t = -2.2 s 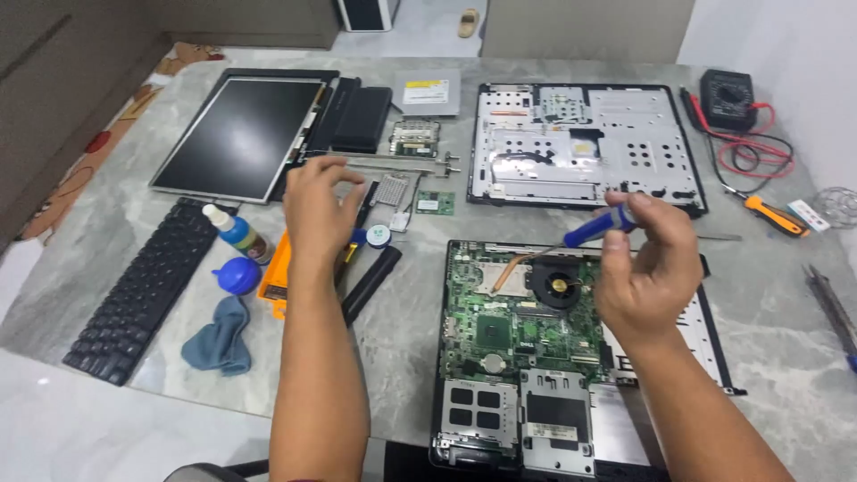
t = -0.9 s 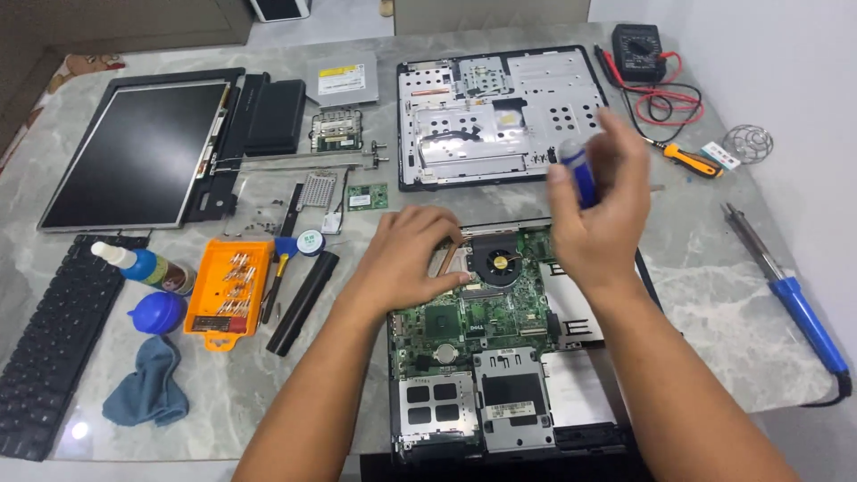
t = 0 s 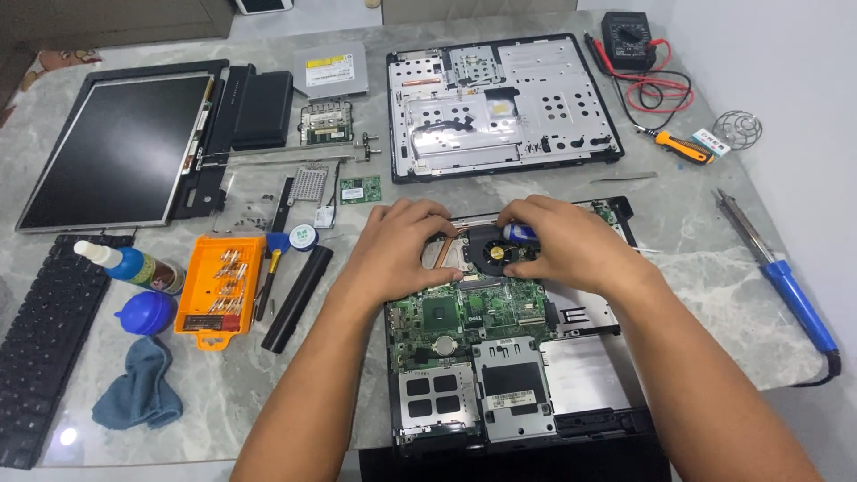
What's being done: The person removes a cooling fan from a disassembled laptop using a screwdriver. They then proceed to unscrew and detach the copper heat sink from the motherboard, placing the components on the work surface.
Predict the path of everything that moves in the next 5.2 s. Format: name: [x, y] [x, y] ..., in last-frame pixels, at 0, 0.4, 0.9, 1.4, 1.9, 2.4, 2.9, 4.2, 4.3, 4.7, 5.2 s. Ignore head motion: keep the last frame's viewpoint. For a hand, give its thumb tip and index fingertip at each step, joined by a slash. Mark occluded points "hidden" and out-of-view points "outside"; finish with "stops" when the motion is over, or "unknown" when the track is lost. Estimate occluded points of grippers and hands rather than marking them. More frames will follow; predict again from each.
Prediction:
blue-handled screwdriver: [520, 233] [520, 240] [531, 239] [538, 238] [543, 215] [544, 222] [609, 155] [676, 213] stops
black cooling fan: [493, 252] [491, 252] [493, 249] [495, 248] [493, 222] [488, 217] [469, 209] [485, 201] [491, 197] [482, 211] [480, 210]
left hand: [456, 277]/[452, 239] [457, 278]/[455, 240] [468, 273]/[463, 241] [474, 265]/[465, 246] [474, 237]/[463, 214] [460, 220]/[454, 207] [440, 206]/[447, 209] [444, 214]/[457, 197] [436, 217]/[446, 183] [464, 220]/[470, 217] [467, 229]/[464, 211]
right hand: [510, 272]/[505, 224] [511, 274]/[505, 231] [514, 268]/[507, 234] [517, 264]/[510, 231] [514, 232]/[515, 175] [502, 224]/[504, 200] [604, 152]/[597, 120] [490, 236]/[501, 166] [497, 226]/[509, 172] [499, 214]/[499, 216] [494, 215]/[505, 179]

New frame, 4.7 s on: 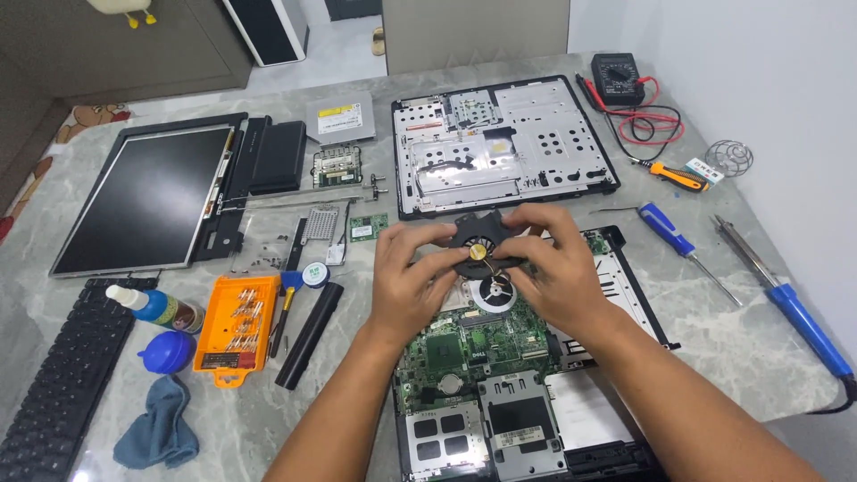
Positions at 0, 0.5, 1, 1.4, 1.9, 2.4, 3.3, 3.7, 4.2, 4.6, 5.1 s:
blue-handled screwdriver: [676, 240] [676, 240] [676, 240] [676, 240] [676, 240] [676, 240] [676, 240] [676, 240] [676, 240] [676, 240] [657, 224]
black cooling fan: [479, 246] [479, 245] [475, 249] [471, 237] [324, 215] [168, 267] [188, 289] stops
left hand: [463, 255]/[469, 252] [466, 263]/[463, 246] [454, 260]/[456, 218] [453, 260]/[463, 228] [447, 280]/[428, 242] [458, 268]/[471, 242] [462, 264]/[471, 243] [441, 269]/[438, 247] [447, 290]/[447, 269] [461, 319]/[462, 251] [459, 295]/[456, 240]
right hand: [496, 248]/[496, 250] [492, 249]/[499, 216] [471, 293]/[482, 225] [462, 284]/[464, 224] [312, 265]/[305, 192] [170, 295]/[162, 270] [174, 314]/[178, 294] [233, 217]/[222, 196] [640, 257]/[635, 235] [685, 311]/[682, 284] [657, 236]/[662, 207]

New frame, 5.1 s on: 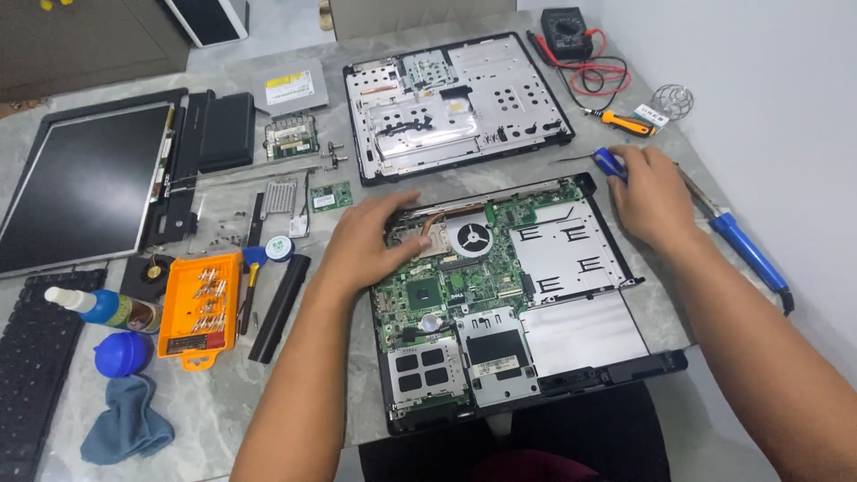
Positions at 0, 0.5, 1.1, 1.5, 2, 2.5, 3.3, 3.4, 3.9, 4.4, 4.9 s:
blue-handled screwdriver: [612, 165] [582, 80] [617, 79] [603, 90] [633, 84] [766, 409] [713, 411] [655, 230] [431, 136] [446, 144] [441, 144]
left hand: [429, 247]/[421, 194] [407, 231]/[416, 204] [425, 263]/[413, 217] [432, 259]/[419, 228] [427, 257]/[414, 228] [427, 249]/[412, 226] [408, 262]/[403, 228] [401, 260]/[393, 235] stops
right hand: [613, 176]/[616, 149] [577, 91]/[577, 63] [621, 92]/[616, 81] [607, 97]/[608, 79] [642, 91]/[642, 75] [750, 400]/[758, 396] [641, 358]/[691, 395] [614, 226]/[652, 223] [425, 157]/[440, 107] [432, 154]/[459, 115] [427, 158]/[454, 115]

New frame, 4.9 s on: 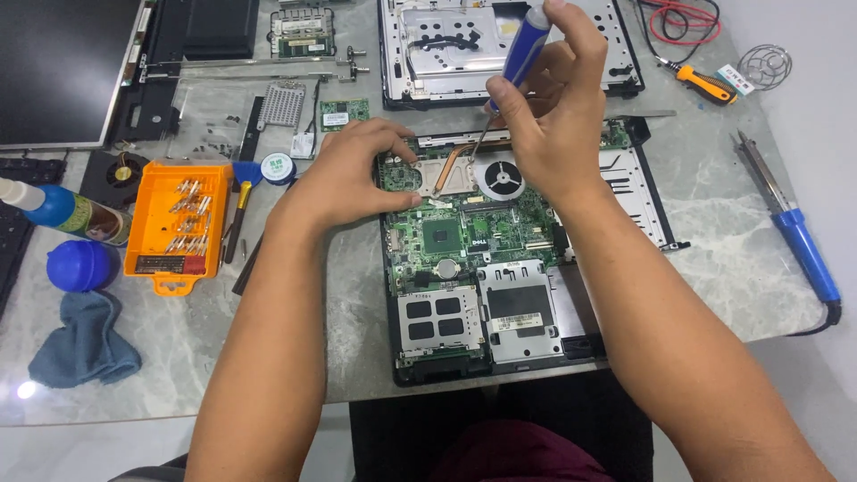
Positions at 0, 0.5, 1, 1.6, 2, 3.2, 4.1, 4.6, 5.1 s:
blue-handled screwdriver: [518, 59] [504, 74] [486, 80] [499, 66] [504, 65] [502, 80] [500, 59] stops
right hand: [492, 77]/[550, 17] [497, 65]/[527, 33] [492, 42]/[500, 29] [477, 53]/[503, 24] [477, 55]/[500, 20] [484, 57]/[497, 18] [504, 47]/[497, 2] [495, 54]/outside [493, 54]/outside

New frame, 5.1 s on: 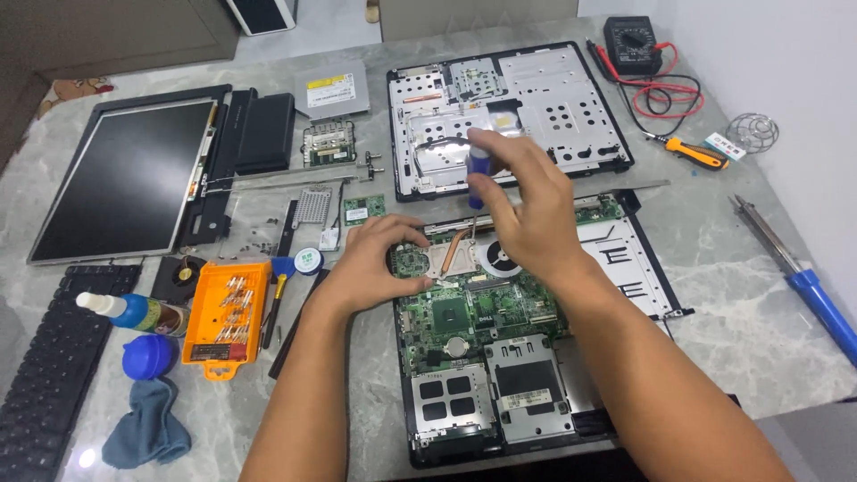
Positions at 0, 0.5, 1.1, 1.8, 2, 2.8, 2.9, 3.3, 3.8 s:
blue-handled screwdriver: [478, 177] [489, 180] [435, 225] [424, 225] [418, 226] [412, 229] [415, 233] stops
right hand: [469, 177]/[469, 135] [472, 189]/[486, 139] [418, 239]/[426, 191] [415, 243]/[412, 190] [412, 241]/[399, 198] [402, 238]/[390, 204] stops

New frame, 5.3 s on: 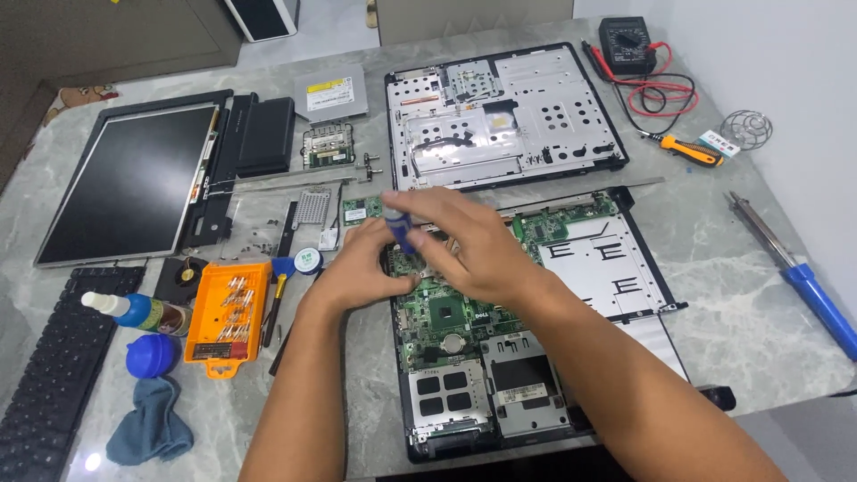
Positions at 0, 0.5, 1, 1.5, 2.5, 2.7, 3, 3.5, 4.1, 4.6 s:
blue-handled screwdriver: [400, 230] [430, 197] [416, 203] [414, 211] [394, 200] [384, 203] [397, 200] [404, 195] [436, 193] [438, 202]
left hand: [414, 285]/[422, 239] [413, 286]/[419, 242] [414, 285]/[413, 249] [414, 285]/[413, 251] [416, 284]/[412, 249] [416, 282]/[410, 248] [418, 284]/[413, 250] [417, 289]/[414, 249] [429, 283]/[427, 245] [436, 279]/[434, 242]
right hand: [408, 235]/[386, 193] [434, 207]/[431, 159] [414, 212]/[411, 169] [406, 222]/[401, 181] [382, 209]/[375, 170] [382, 203]/[360, 174] [388, 210]/[380, 169] [397, 197]/[387, 156] [442, 196]/[430, 158] [442, 203]/[431, 165]

